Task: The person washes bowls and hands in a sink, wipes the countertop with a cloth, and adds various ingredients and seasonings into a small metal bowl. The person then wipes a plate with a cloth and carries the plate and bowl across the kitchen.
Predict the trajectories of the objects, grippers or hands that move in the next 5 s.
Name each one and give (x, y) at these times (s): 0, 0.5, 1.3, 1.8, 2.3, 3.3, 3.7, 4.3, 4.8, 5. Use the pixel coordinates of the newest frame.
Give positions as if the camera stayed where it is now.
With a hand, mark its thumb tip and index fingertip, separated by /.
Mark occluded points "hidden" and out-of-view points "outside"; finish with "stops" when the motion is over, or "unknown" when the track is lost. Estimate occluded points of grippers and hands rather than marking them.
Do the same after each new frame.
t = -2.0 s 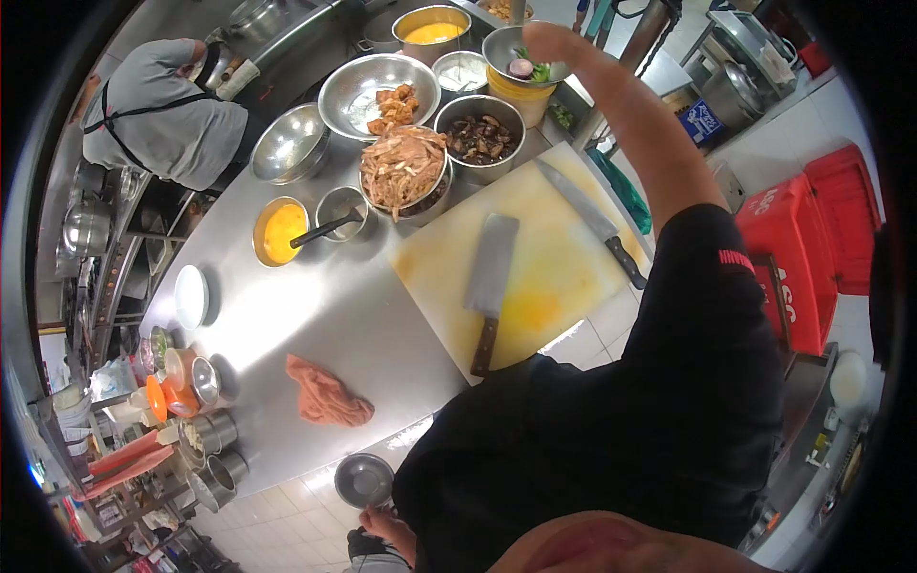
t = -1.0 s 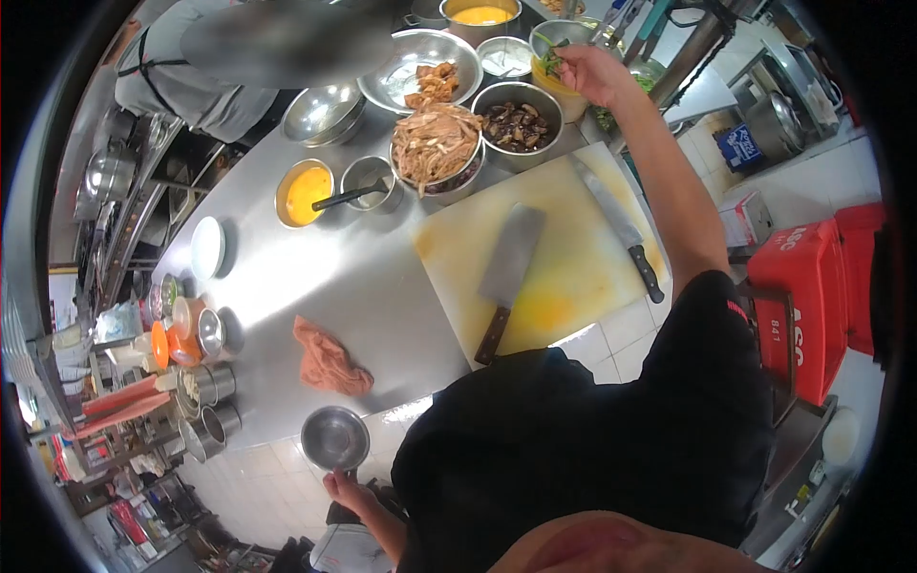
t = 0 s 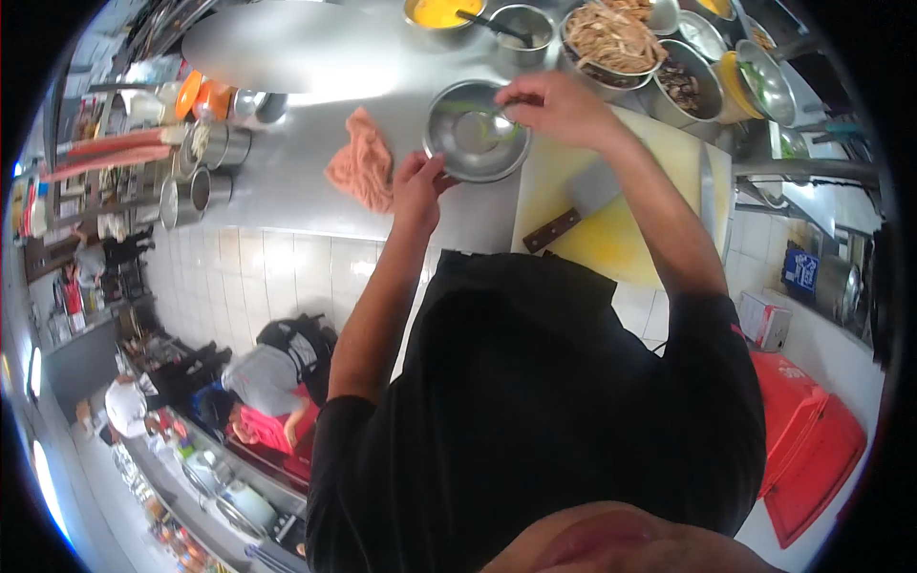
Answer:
small metal bowl: (477, 132) (486, 136) (503, 135) (506, 140) (492, 152) (483, 157) (483, 154) (486, 134) (466, 146) (459, 148)
bunch of green scallion pieces: (487, 110) (494, 136) (505, 148) (504, 151) (493, 160) (484, 164) (486, 158) hidden hidden hidden
bunch of green scallion pieces: hidden hidden hidden hidden hidden (741, 63) (772, 55) (531, 98) (516, 96) (470, 144)
left hand: (440, 157)/(433, 165) (451, 158)/(446, 165) (465, 156)/(457, 164) (468, 158)/(461, 160) (457, 171)/(451, 174) (448, 179)/(441, 181) (448, 174)/(442, 177) (450, 156)/(445, 162) (436, 171)/(429, 180) (436, 170)/(430, 181)
right hand: (514, 108)/(505, 99) (527, 109)/(526, 102) (706, 61)/(702, 57) (771, 112)/(770, 125) (784, 114)/(786, 129) (736, 68)/(743, 73) (780, 40)/(783, 52) (521, 96)/(524, 81) (503, 104)/(506, 102) (471, 139)/(467, 134)

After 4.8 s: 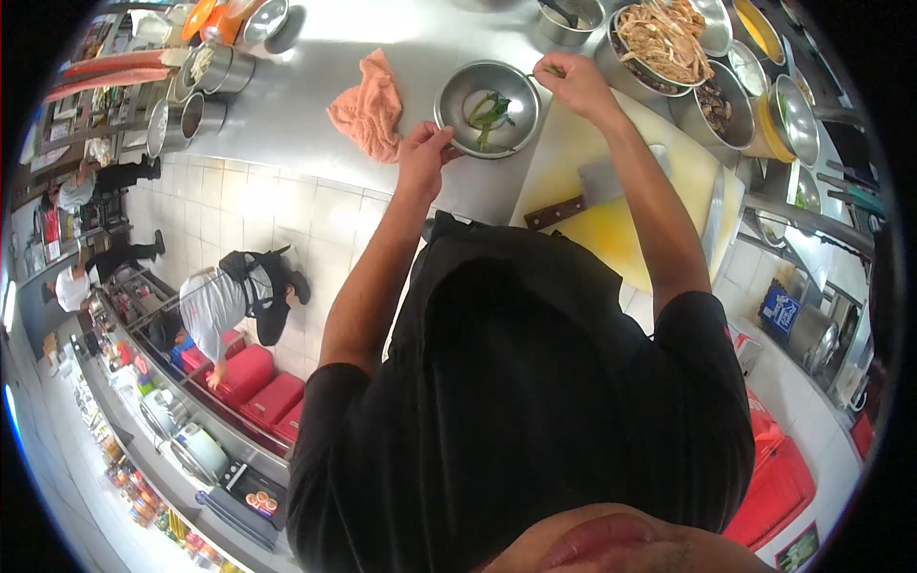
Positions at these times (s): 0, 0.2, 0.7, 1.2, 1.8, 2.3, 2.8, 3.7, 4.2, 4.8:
small metal bowl: (487, 109) (480, 109) (482, 113) (483, 121) (537, 145) (577, 244) (612, 244) (657, 245) (653, 243) (662, 247)
bunch of green scallion pieces: (553, 70) (492, 107) (496, 141) (518, 103) (547, 142) hidden hidden hidden hidden hidden
left hand: (449, 128)/(441, 136) (450, 127)/(442, 137) (448, 133)/(440, 141) (453, 141)/(445, 150) (497, 161)/(488, 168) (538, 258)/(529, 267) unknown
right hand: (538, 75)/(540, 73) (495, 102)/(491, 96) (500, 147)/(500, 141) (509, 114)/(504, 103) (586, 134)/(569, 116) (794, 176)/(795, 170) unknown

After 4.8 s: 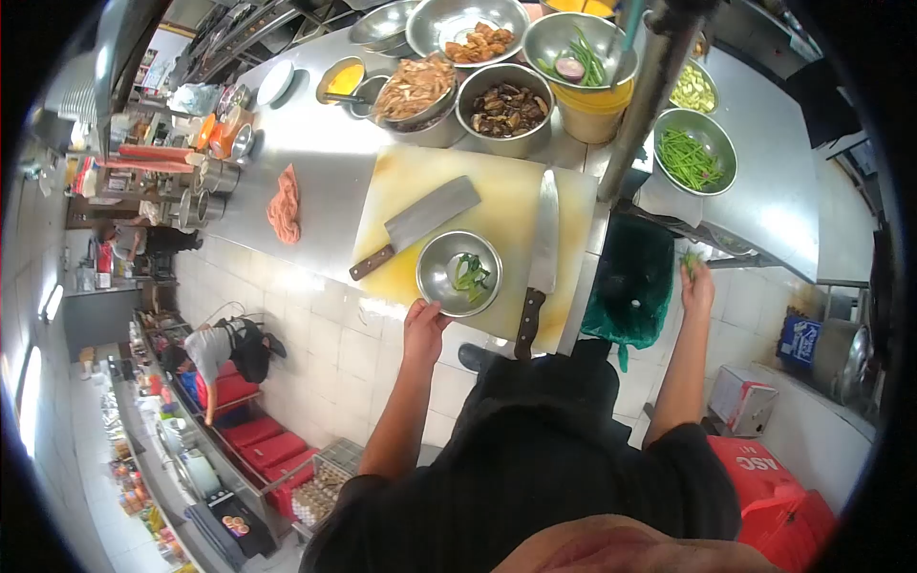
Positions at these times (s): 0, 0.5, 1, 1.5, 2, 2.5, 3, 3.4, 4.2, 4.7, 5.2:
small metal bowl: (458, 274) (368, 311) (281, 345) (244, 310) (222, 310) (195, 302) (181, 297) (170, 284) (163, 243) (152, 225) (146, 204)
handful of chopped greens: (691, 262) (398, 302) (284, 347) (247, 313) (225, 311) (197, 302) (183, 298) (172, 284) (164, 244) (153, 225) (147, 204)
orange cloth: (284, 206) (284, 206) (284, 206) (284, 206) (258, 203) (246, 206) stops
left hand: (436, 303)/(432, 306) (362, 335)/(359, 340) (288, 359)/(287, 364) (250, 327)/(250, 332) (228, 325)/(228, 329) (201, 315)/(200, 319) (186, 309)/(185, 312) (175, 295)/(174, 298) (165, 253)/(164, 255) (154, 235)/(153, 237) (148, 213)/(147, 214)
right hand: (695, 261)/(695, 253) (384, 315)/(376, 298) (257, 344)/(254, 343) (228, 297)/(225, 289) (237, 230)/(232, 219) (208, 249)/(209, 243) (179, 261)/(180, 260) (154, 269)/(154, 270) (155, 183)/(158, 177) (158, 168)/(163, 165) (158, 164)/(161, 164)

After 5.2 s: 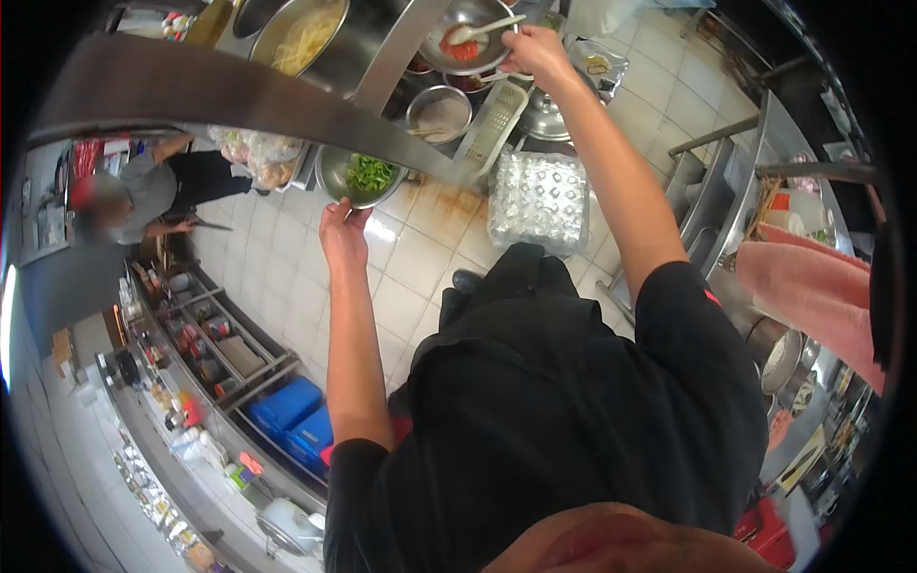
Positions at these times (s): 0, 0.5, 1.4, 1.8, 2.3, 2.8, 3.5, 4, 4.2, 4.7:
small metal bowl: (360, 170) (428, 108) stops
handful of chopped greens: (368, 173) (436, 118) stops
metal bowl with chopped red chili: (467, 34) (535, 99) (490, 193) (500, 185) (497, 171) (496, 167) (498, 171) (498, 162) (498, 160) (493, 167)
white plastic spoon: (481, 29) (547, 102) (508, 189) (509, 184) (504, 193) (535, 161) (493, 201) (498, 184) (508, 172) (479, 107)
left hand: (345, 201)/(341, 207) (382, 129)/(386, 126) (454, 213)/(453, 215) (470, 206)/(468, 209) (469, 193)/(464, 197) stops
right hand: (503, 35)/(503, 44) (570, 110)/(567, 114) (535, 193)/(534, 188) (548, 201)/(542, 190) (552, 201)/(542, 192) (569, 191)/(562, 180) (514, 225)/(506, 221) (523, 203)/(516, 200) (531, 192)/(525, 187) (500, 118)/(496, 109)

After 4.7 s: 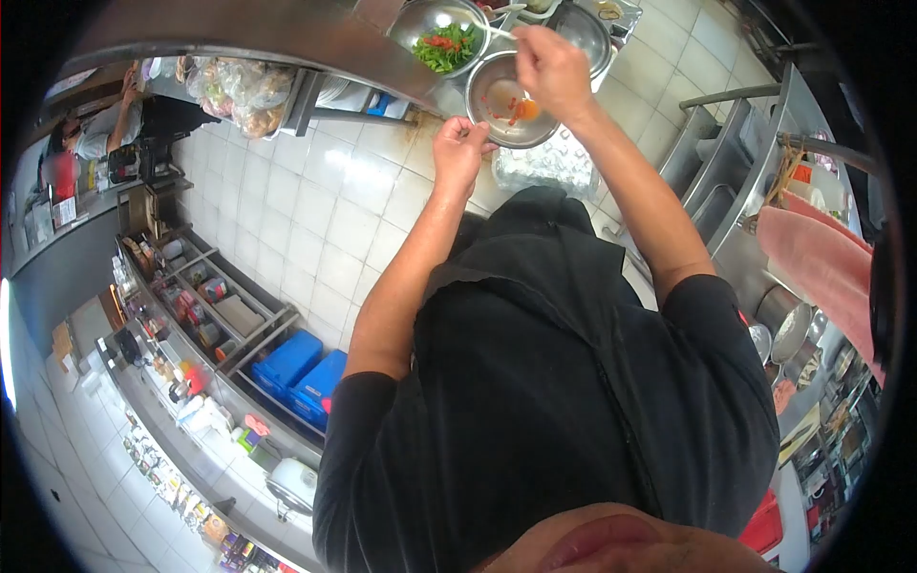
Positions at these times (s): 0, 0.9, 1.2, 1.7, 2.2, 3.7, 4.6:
metal bowl with chopped red chili: (512, 100) (524, 101) (519, 101) (516, 100) (510, 109) (507, 120) (504, 132)
white plastic spoon: (500, 33) (535, 120) (544, 105) (534, 124) (508, 144) outside outside
left hand: (484, 124)/(480, 128) (494, 123)/(489, 129) (490, 125)/(484, 130) (489, 125)/(484, 130) (484, 131)/(479, 135) (476, 142)/(473, 146) (472, 154)/(468, 159)
right hand: (524, 45)/(519, 36) (582, 121)/(577, 115) (590, 117)/(585, 112) (571, 139)/(568, 134) (543, 165)/(539, 163) outside outside

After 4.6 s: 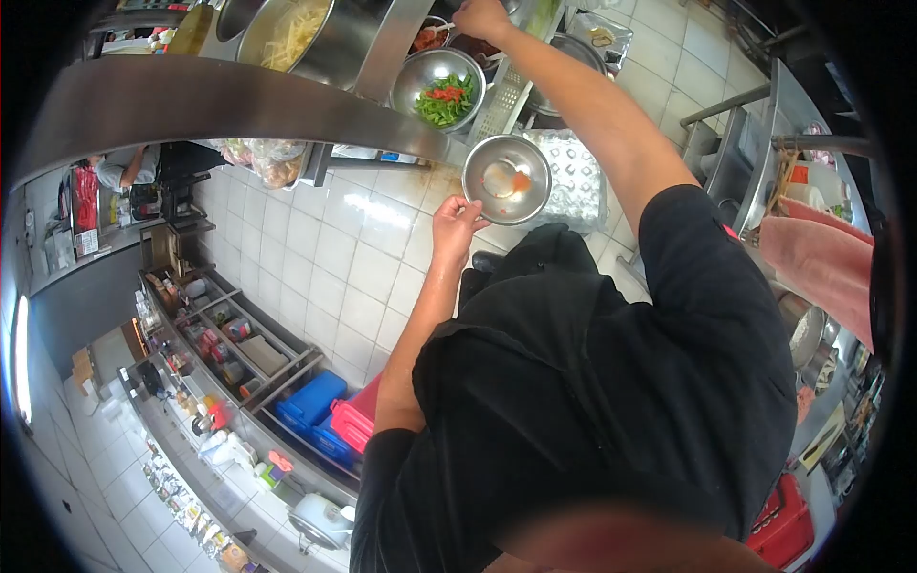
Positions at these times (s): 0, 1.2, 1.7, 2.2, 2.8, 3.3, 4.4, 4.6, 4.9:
metal bowl with chopped red chili: (506, 179) (509, 182) (516, 187) (513, 186) (515, 180) (513, 180) (645, 202) (770, 292) (782, 448)
white plastic spoon: hidden (504, 54) (487, 56) (491, 51) (477, 62) (495, 39) hidden hidden hidden
left hand: (478, 202)/(474, 207) (482, 203)/(476, 208) (488, 208)/(483, 212) (485, 209)/(479, 212) (487, 202)/(482, 206) (485, 204)/(480, 209) (523, 189)/(524, 190) (508, 198)/(509, 196) (470, 206)/(474, 206)
right hand: (458, 17)/(461, 18) (482, 19)/(488, 11) (503, 53)/(497, 49) (512, 43)/(506, 42) (504, 49)/(499, 46) (525, 38)/(518, 37) (671, 230)/(671, 242) (767, 334)/(764, 334) (762, 460)/(762, 454)

